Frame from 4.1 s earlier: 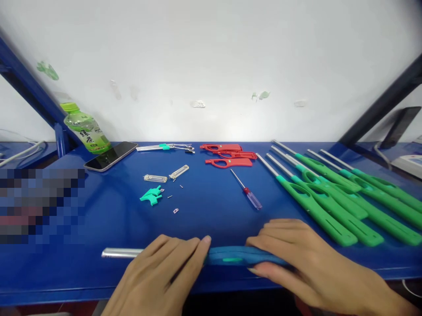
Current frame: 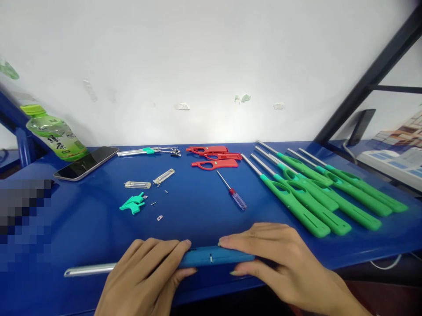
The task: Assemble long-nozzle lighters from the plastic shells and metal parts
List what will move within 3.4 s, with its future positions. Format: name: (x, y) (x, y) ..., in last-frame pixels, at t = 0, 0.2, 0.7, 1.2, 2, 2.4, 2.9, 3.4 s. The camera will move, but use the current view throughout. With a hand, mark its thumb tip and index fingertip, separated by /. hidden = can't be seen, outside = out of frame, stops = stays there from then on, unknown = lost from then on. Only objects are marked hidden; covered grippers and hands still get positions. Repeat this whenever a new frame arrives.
blue long-nozzle lighter: (193, 257) (195, 258) (198, 243) (196, 251) stops
screwdriver with red and purple handle: (231, 191) (231, 191) (231, 191) (231, 191) (253, 195) (271, 211) (269, 220) (268, 216)
small metal screw: (153, 204) (153, 204) (153, 204) (153, 204) hidden hidden (208, 199) (207, 195)
left hand: (180, 260)/(189, 243) (181, 259)/(193, 238) (180, 257)/(193, 238) (143, 217)/(148, 213) (151, 190)/(149, 202) (178, 179)/(166, 202) (214, 189)/(213, 201) (211, 186)/(210, 194)
right hand: (234, 271)/(218, 256) (232, 264)/(220, 250) (232, 251)/(215, 241) (241, 223)/(227, 203) (262, 198)/(256, 192) (285, 210)/(282, 204) (279, 232)/(280, 229) (282, 231)/(284, 225)

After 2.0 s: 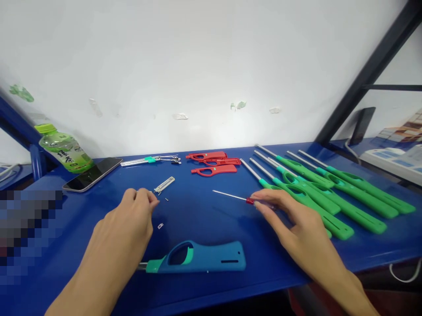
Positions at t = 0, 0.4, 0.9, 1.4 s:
screwdriver with red and purple handle: (249, 201) (263, 218) (261, 227) (260, 223)
left hand: (152, 199)/(150, 210) (175, 188)/(165, 211) (208, 197)/(210, 209) (206, 195)/(207, 201)
right hand: (259, 204)/(253, 198) (278, 216)/(275, 210) (274, 238)/(272, 235) (278, 237)/(276, 231)

